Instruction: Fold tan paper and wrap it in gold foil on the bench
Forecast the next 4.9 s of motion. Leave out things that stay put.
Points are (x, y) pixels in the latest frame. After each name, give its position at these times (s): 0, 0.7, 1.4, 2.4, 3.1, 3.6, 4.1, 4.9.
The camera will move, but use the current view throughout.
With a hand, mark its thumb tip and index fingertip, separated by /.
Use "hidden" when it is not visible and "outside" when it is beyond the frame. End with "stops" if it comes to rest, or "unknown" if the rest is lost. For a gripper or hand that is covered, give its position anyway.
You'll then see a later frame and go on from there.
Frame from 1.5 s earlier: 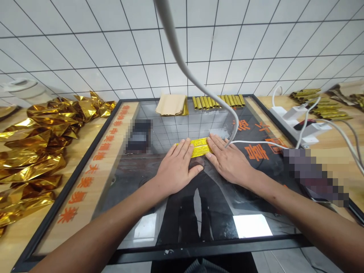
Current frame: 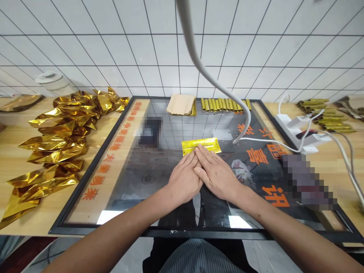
left hand: (205, 171)/(206, 153) (206, 177)/(205, 159) (206, 177)/(205, 159) (213, 173)/(206, 151) (198, 174)/(194, 155) (197, 175)/(195, 154) (212, 163)/(203, 141) (192, 147)/(194, 144)
right hand: (196, 169)/(196, 150) (212, 164)/(213, 149) (205, 165)/(206, 149) (209, 163)/(209, 148) (211, 161)/(216, 145) (196, 159)/(199, 143) (199, 159)/(199, 142) (212, 147)/(213, 133)

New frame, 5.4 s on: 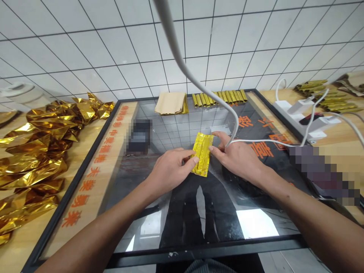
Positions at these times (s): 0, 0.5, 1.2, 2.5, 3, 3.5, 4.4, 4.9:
folded gold foil paper strip: (202, 154) (202, 160) (192, 141) stops
left hand: (196, 159)/(199, 163) (187, 147)/(185, 132) (176, 140)/(179, 136) (199, 163)/(192, 143) (207, 173)/(197, 150) (195, 159)/(192, 144) (194, 161)/(191, 143) (195, 165)/(188, 148)
right hand: (213, 147)/(213, 134) (212, 153)/(201, 137) (197, 160)/(192, 146) (193, 152)/(193, 136) (197, 151)/(195, 135) (198, 151)/(197, 134) (183, 155)/(184, 138) (192, 148)/(193, 133)

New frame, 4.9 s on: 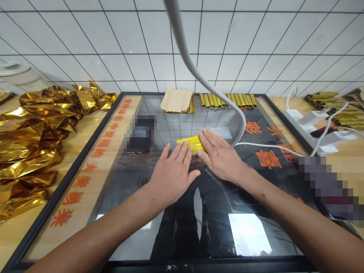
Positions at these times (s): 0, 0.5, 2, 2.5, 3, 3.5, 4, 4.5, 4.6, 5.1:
left hand: (199, 169)/(193, 150) (197, 144)/(200, 135) (184, 154)/(189, 140) (190, 156)/(195, 148) (189, 156)/(195, 151) (187, 156)/(196, 151) (188, 156)/(193, 152) (189, 156)/(194, 151) (189, 157)/(195, 149) (193, 159)/(196, 150)
right hand: (197, 152)/(199, 135) (200, 151)/(200, 135) (204, 151)/(203, 134) (210, 150)/(206, 141) (207, 151)/(204, 151) (207, 148)/(206, 151) (207, 153)/(208, 154) (206, 151)/(207, 153) (207, 148)/(205, 151) (200, 159)/(194, 142)

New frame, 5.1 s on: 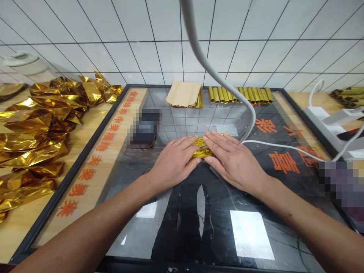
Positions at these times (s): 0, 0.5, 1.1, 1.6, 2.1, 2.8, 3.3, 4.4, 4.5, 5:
left hand: (198, 158)/(202, 149) (197, 154)/(200, 144) (200, 163)/(202, 152) (199, 163)/(203, 153) (200, 158)/(206, 150) (197, 148)/(198, 153) (194, 147)/(196, 152) (187, 148)/(189, 152) (187, 147)/(188, 153) (187, 148)/(191, 147)
right hand: (206, 158)/(201, 140) (203, 161)/(200, 141) (215, 153)/(211, 136) (223, 148)/(217, 138) (229, 149)/(229, 140) (227, 145)/(229, 143) (228, 143)/(230, 145) stops

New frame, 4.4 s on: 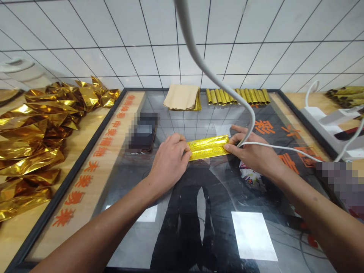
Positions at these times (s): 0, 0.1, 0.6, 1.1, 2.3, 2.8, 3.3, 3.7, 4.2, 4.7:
left hand: (186, 151)/(188, 156) (186, 150)/(187, 156) (186, 151)/(190, 150) (193, 153)/(202, 152) (196, 156)/(201, 152) (196, 156)/(200, 151) (195, 156)/(201, 152) (195, 156)/(201, 152) (194, 156)/(201, 151) (211, 176)/(213, 167)
right hand: (226, 145)/(229, 148) (226, 145)/(229, 148) (227, 145)/(230, 148) (227, 145)/(230, 149) (218, 145)/(217, 137) (216, 142)/(215, 135) (226, 151)/(212, 149) (226, 154)/(212, 152) (220, 154)/(209, 150) (221, 151)/(209, 148)

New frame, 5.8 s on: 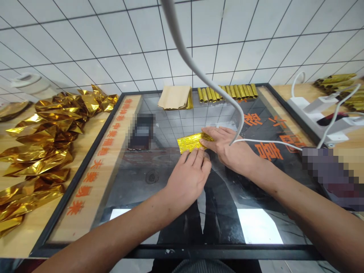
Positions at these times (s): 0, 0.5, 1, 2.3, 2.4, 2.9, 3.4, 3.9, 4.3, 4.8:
left hand: (206, 169)/(205, 160) (219, 172)/(210, 156) (217, 175)/(205, 157) (212, 179)/(196, 155) (208, 180)/(193, 157) (192, 141)/(199, 135) (196, 144)/(199, 132) (205, 154)/(203, 146) (204, 158)/(203, 150) (203, 161)/(203, 149)
right hand: (212, 145)/(201, 143) (212, 145)/(203, 143) (215, 148)/(202, 142) (215, 149)/(202, 143) (215, 148)/(202, 142) (215, 149)/(201, 142) (214, 149)/(202, 141) (215, 147)/(201, 142) (214, 148)/(199, 143) (210, 141)/(202, 127)

